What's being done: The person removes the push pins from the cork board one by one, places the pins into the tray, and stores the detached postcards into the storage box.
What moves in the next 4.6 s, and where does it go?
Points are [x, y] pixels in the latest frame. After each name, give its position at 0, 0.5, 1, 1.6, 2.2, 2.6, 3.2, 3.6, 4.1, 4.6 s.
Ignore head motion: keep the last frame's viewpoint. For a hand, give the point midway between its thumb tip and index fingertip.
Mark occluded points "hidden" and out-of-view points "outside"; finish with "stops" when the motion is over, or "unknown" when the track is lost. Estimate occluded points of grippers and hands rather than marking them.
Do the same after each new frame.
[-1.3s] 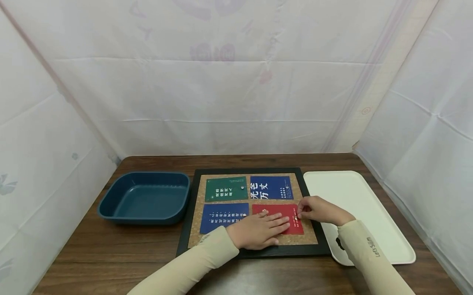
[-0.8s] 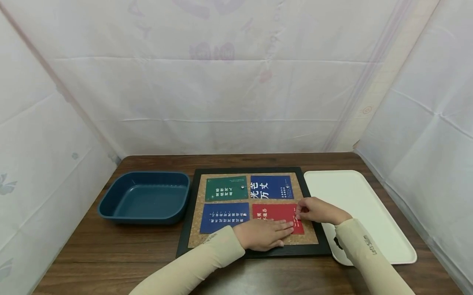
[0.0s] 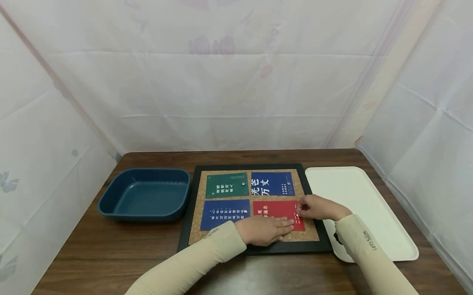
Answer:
small metal push pin: [298, 212] [298, 212] [297, 213] [298, 213] [298, 213] [298, 213] [299, 213] [299, 213] [301, 211] [307, 208]
right hand: [293, 216] [293, 215] [294, 216] [294, 216] [294, 216] [294, 216] [294, 215] [294, 215] [295, 212] [303, 209]

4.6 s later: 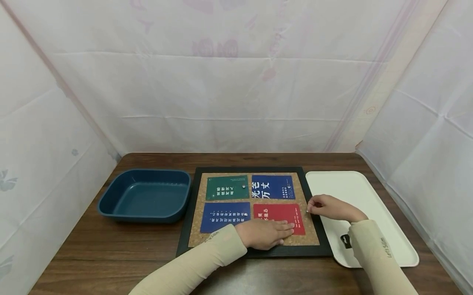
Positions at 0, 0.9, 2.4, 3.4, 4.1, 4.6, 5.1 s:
small metal push pin: [307, 211] [328, 205] [346, 208] stops
right hand: [303, 212] [325, 207] [345, 209] stops

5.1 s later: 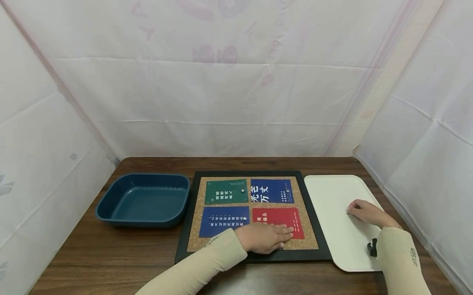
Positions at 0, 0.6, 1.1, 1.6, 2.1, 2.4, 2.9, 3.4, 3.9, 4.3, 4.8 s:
right hand: [345, 212] [343, 204] [325, 202] [311, 205] [299, 209] [297, 209] [296, 209] [294, 209] [293, 211] [293, 212] [292, 216]

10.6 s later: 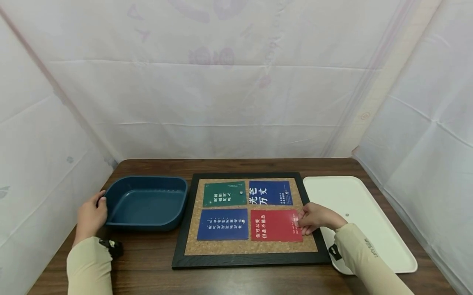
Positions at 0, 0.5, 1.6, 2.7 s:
red postcard: [276, 225] [277, 225] [276, 222] [258, 200]
right hand: [293, 227] [293, 227] [294, 217] [276, 198]

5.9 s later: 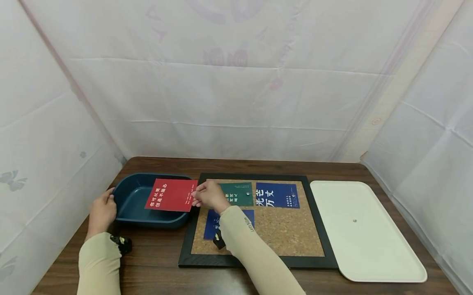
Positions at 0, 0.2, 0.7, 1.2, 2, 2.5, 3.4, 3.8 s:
red postcard: hidden [172, 195] [167, 196] [166, 197] [165, 199] [166, 199] [166, 201] [162, 205]

